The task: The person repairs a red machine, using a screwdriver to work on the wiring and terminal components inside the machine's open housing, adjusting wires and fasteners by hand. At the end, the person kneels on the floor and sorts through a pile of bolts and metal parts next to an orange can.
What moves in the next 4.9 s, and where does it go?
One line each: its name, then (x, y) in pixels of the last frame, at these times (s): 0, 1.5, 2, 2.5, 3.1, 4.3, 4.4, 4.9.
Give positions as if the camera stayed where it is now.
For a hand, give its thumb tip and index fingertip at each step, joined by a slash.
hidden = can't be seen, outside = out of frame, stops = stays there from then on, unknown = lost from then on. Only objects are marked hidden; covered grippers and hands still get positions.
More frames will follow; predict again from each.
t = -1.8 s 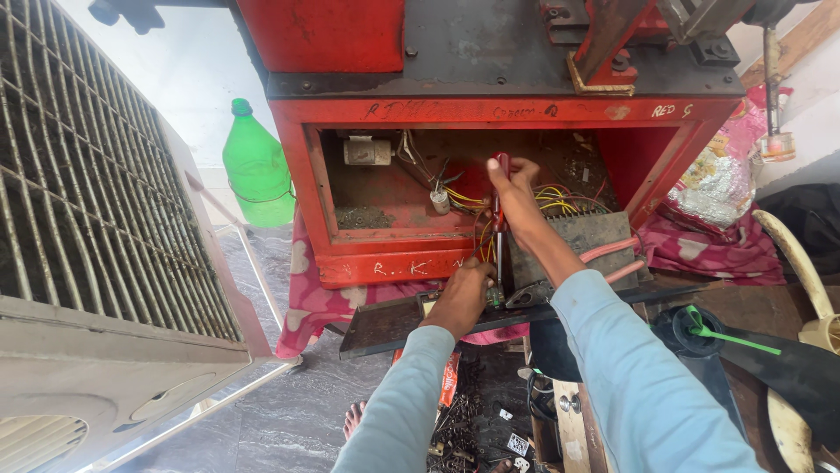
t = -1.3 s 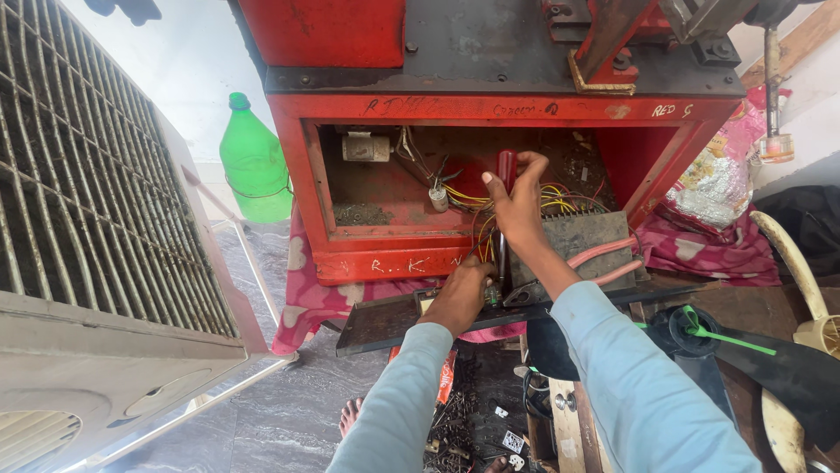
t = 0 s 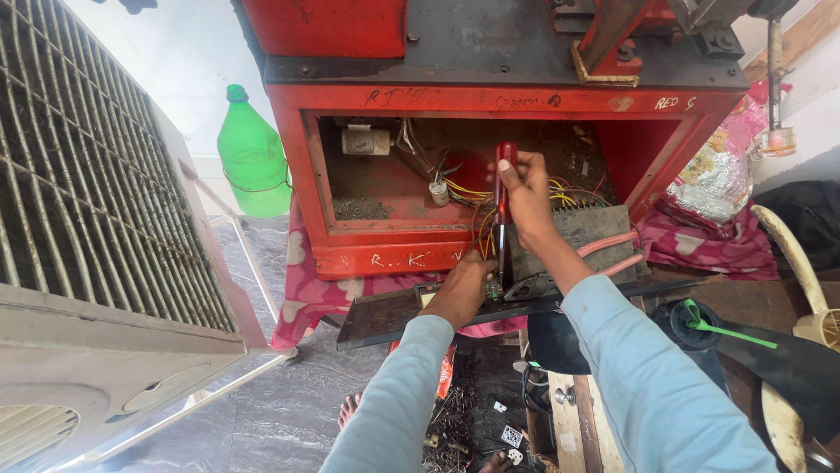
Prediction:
red-handled screwdriver: (503, 200) (496, 201) (491, 201) (489, 202) (486, 201) (591, 227) (598, 248) (428, 452)
left hand: (481, 279)/(497, 265) (479, 281)/(496, 266) (481, 279)/(495, 267) (484, 278)/(495, 268) (481, 278)/(494, 268) (488, 266)/(505, 252) (486, 278)/(504, 260) (396, 433)/(406, 423)
right hand: (502, 163)/(508, 158) (511, 161)/(488, 173) (508, 169)/(482, 183) (501, 173)/(477, 188) (500, 182)/(484, 193) (633, 195)/(592, 203) (642, 205)/(597, 214) (423, 444)/(426, 457)

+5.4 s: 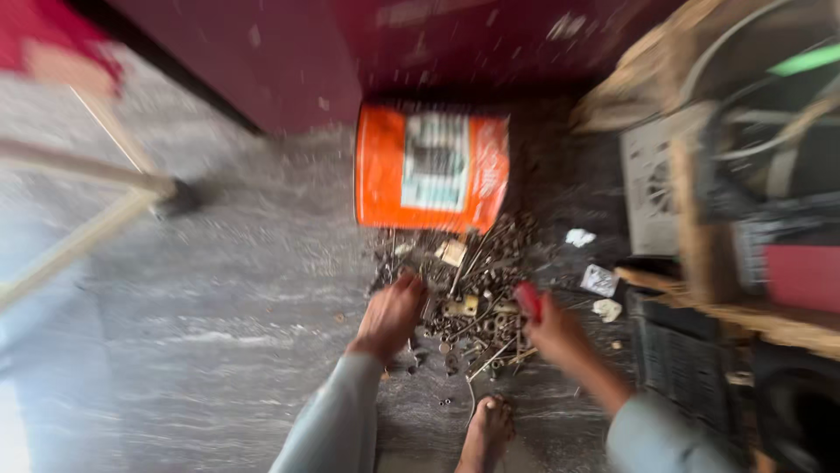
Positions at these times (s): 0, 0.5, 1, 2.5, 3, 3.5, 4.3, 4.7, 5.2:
red-handled screwdriver: (530, 305) (538, 253) (527, 268) stops
left hand: (424, 293)/(420, 289) (416, 236)/(419, 228) (410, 233)/(419, 214) (381, 231)/(396, 208) (378, 230)/(395, 218) (387, 230)/(388, 224) (396, 222)/(392, 220) (395, 231)/(400, 226) (433, 249)/(438, 232)
right hand: (530, 321)/(541, 298) (544, 257)/(559, 242) (446, 258)/(414, 236) (452, 259)/(441, 218) (456, 288)/(438, 273) (456, 269)/(450, 248) (468, 274)/(464, 262) (477, 281)/(480, 286) (488, 247)/(490, 228)

